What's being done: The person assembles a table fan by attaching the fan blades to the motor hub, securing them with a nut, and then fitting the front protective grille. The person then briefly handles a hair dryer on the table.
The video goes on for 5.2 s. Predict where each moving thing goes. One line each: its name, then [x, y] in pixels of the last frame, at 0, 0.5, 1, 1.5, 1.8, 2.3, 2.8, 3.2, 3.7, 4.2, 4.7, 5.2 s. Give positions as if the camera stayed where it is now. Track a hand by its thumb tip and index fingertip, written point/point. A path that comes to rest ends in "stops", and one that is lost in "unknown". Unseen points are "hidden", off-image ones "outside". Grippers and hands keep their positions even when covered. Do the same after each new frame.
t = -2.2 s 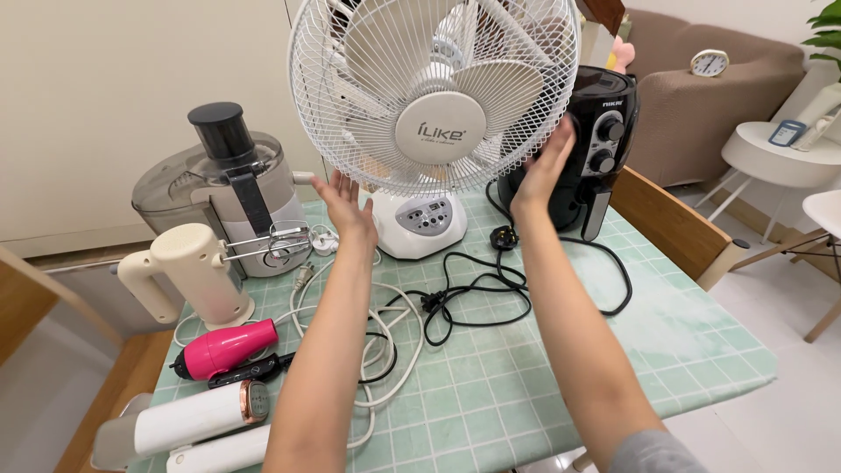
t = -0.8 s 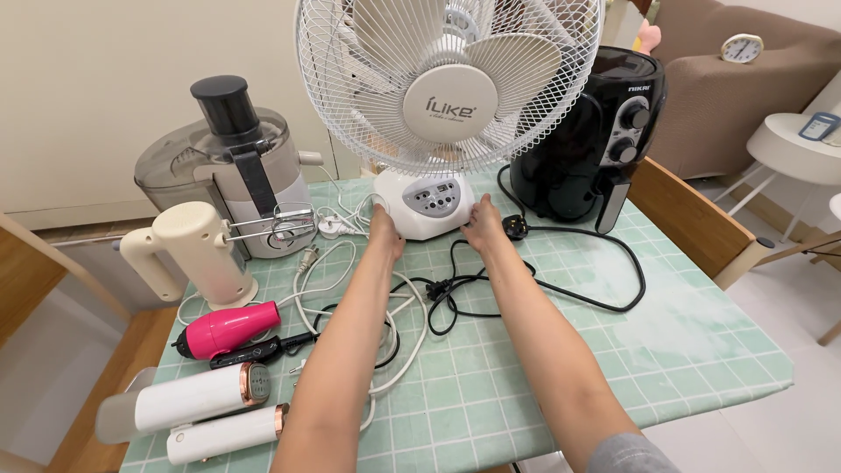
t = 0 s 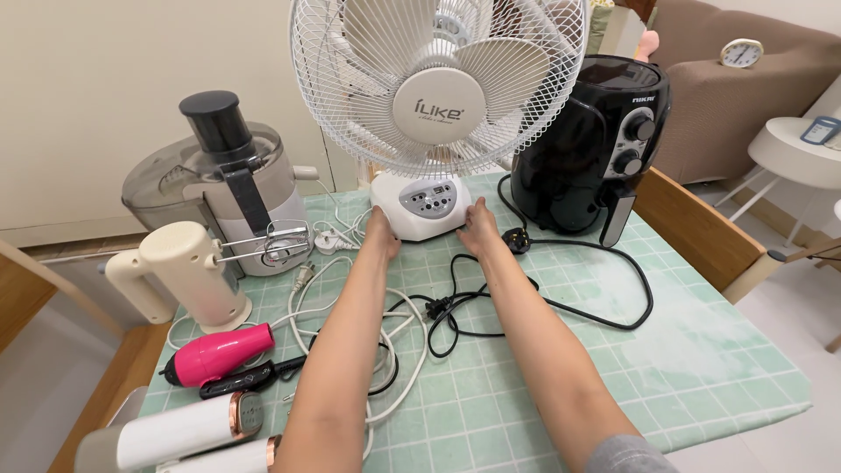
white table fan: [434, 112] [434, 110] [417, 131] stops
white folding handheld steamer (hair dryer shape): [195, 440] [195, 440] [195, 440] [195, 440] [195, 440] [195, 440] [195, 440] [192, 445] [191, 441] [223, 392] [363, 289] [417, 252]
translucent grey steamer water tank: [97, 452] [97, 452] [97, 452] [97, 452] [97, 452] [97, 452] [97, 452] [107, 449] [107, 442] [141, 362] [315, 236] [383, 202]
left hand: [374, 205]/[386, 208] [376, 201]/[385, 206] [357, 206]/[371, 210] [311, 229]/[333, 223] [238, 277]/[262, 265] [50, 401]/[85, 368] outside/[20, 453] [94, 465]/[103, 439] [105, 469]/[94, 450] [132, 395]/[116, 366] [334, 275]/[299, 255] [401, 264]/[394, 256]
right hand: [482, 198]/[466, 208] [482, 195]/[465, 205] [484, 192]/[465, 204] [451, 209]/[430, 217] [399, 233]/[371, 239] [297, 295]/[269, 302] [214, 379]/[215, 357] [207, 437]/[212, 386] [211, 455]/[203, 398] [243, 413]/[256, 348] [378, 313]/[396, 274] [425, 274]/[451, 251]

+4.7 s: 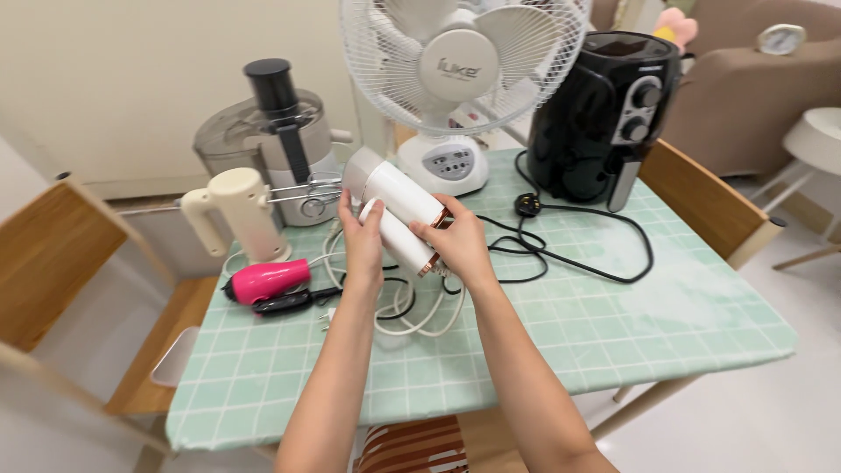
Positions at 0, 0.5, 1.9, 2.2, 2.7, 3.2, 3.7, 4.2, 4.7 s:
white folding handheld steamer (hair dryer shape): [401, 213] [448, 187] [452, 195] [453, 195] [452, 198] [461, 200] [457, 193] [462, 189] [470, 189]
translucent grey steamer water tank: [363, 168] [420, 144] [444, 145] [443, 146] [441, 149] [445, 154] [432, 153] [431, 155] [435, 166]
left hand: [377, 202]/[346, 189] [432, 201]/[426, 200] [433, 204]/[427, 188] [435, 205]/[433, 200] [435, 206]/[435, 202] [442, 211]/[447, 210] [436, 210]/[438, 205] [441, 212]/[444, 205] [451, 216]/[456, 209]
right hand: [413, 229]/[429, 203] [453, 204]/[476, 189] [472, 190]/[468, 176] [474, 189]/[468, 175] [476, 190]/[467, 178] [486, 193]/[479, 179] [505, 187]/[489, 182] [495, 188]/[483, 186] [505, 185]/[501, 175]

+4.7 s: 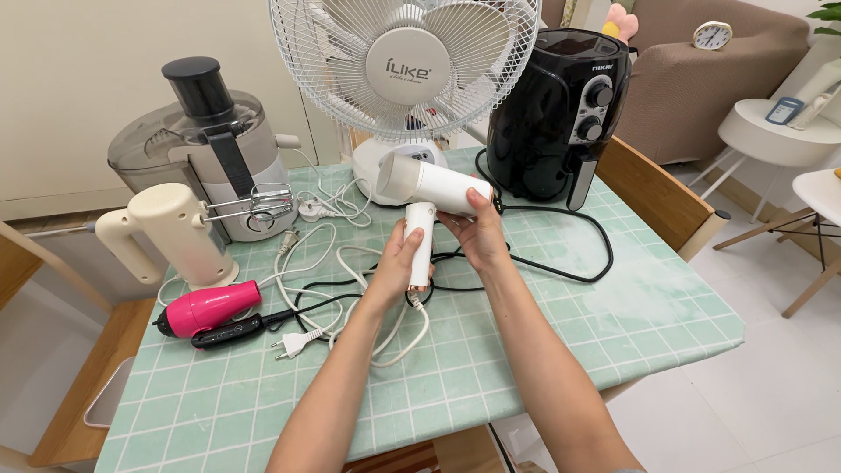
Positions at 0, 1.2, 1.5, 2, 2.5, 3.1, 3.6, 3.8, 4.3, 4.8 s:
white folding handheld steamer (hair dryer shape): [438, 200] [436, 192] [437, 197] [421, 205] [415, 204] [413, 205] [413, 204] [413, 205] [444, 198] [446, 200]
translucent grey steamer water tank: [398, 176] [396, 185] [399, 187] [374, 212] [364, 217] [359, 220] [364, 221] [365, 221] [364, 216] [354, 218]
left hand: [419, 229]/[423, 219] [425, 234]/[408, 218] [394, 216]/[356, 191] [392, 214]/[364, 190] [377, 214]/[357, 200] [358, 210]/[354, 205] [350, 206]/[354, 203] [353, 207]/[355, 202] [331, 207]/[340, 200] [312, 210]/[346, 189]
right hand: [474, 193]/[468, 180] [438, 203]/[416, 207] [439, 206]/[419, 211] [413, 222]/[402, 216] [404, 225]/[399, 224] [400, 230]/[403, 222] [400, 229]/[408, 214] [402, 229]/[407, 217] [445, 206]/[427, 213] [468, 196]/[428, 205]

